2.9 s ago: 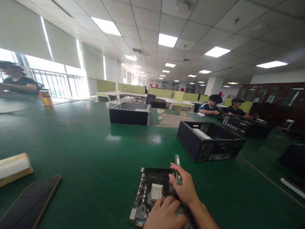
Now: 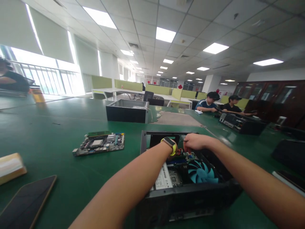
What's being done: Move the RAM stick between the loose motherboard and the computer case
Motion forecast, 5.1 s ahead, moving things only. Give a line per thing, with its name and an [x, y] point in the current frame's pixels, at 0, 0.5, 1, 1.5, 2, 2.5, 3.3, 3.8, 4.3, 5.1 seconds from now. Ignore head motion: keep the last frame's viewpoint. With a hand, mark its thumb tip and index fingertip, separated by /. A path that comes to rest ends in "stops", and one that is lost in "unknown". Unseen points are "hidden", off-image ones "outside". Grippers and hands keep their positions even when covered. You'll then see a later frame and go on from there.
loose motherboard: [100, 144] [100, 144] [100, 144] [100, 144] [100, 144] [101, 144] [141, 172] [154, 189] [152, 188] [151, 190]
open black computer case with teal fan: [185, 178] [185, 178] [185, 178] [185, 178] [185, 178] [187, 174] [209, 139] stops
green RAM stick with white label: hidden hidden hidden hidden hidden [163, 195] [190, 149] hidden hidden hidden
right hand: [188, 148]/[187, 154] [185, 158]/[186, 160] [185, 156]/[185, 158] [185, 155]/[185, 156] [183, 136]/[176, 137] [127, 224]/[130, 213] [190, 147]/[188, 148] [175, 168]/[170, 163] [172, 178]/[163, 168] [171, 176]/[164, 166]

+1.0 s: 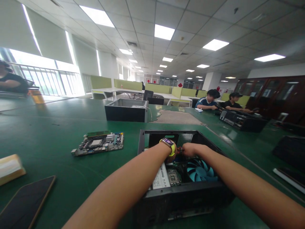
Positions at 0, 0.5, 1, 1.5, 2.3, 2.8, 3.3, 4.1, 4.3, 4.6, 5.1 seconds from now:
loose motherboard: [99, 144] [99, 144] [99, 144] [99, 144] [139, 172] [152, 188] stops
open black computer case with teal fan: [182, 177] [182, 177] [182, 177] [186, 173] [208, 137] stops
green RAM stick with white label: hidden hidden hidden [161, 195] [189, 147] hidden hidden hidden hidden hidden [169, 176]
right hand: [184, 155]/[184, 157] [184, 153]/[184, 155] [182, 134]/[175, 135] [125, 224]/[128, 213] [189, 145]/[188, 146] [173, 167]/[169, 162] [171, 177]/[162, 167] [170, 175]/[163, 165] stops

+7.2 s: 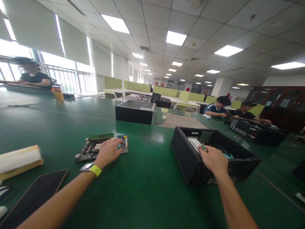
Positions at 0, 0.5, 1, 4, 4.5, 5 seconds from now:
open black computer case with teal fan: [212, 156] [172, 195] [168, 192] [168, 192] [171, 189] hidden
green RAM stick with white label: [203, 148] [154, 179] hidden [172, 154] [129, 211] hidden
left hand: [122, 148]/[124, 143] [174, 127]/[173, 126] [160, 168]/[160, 166] [164, 166]/[164, 165] [122, 140]/[121, 136] [119, 154]/[117, 145]
right hand: [201, 147]/[201, 150] [148, 183]/[152, 184] [172, 166]/[175, 164] [174, 155]/[176, 156] outside unknown

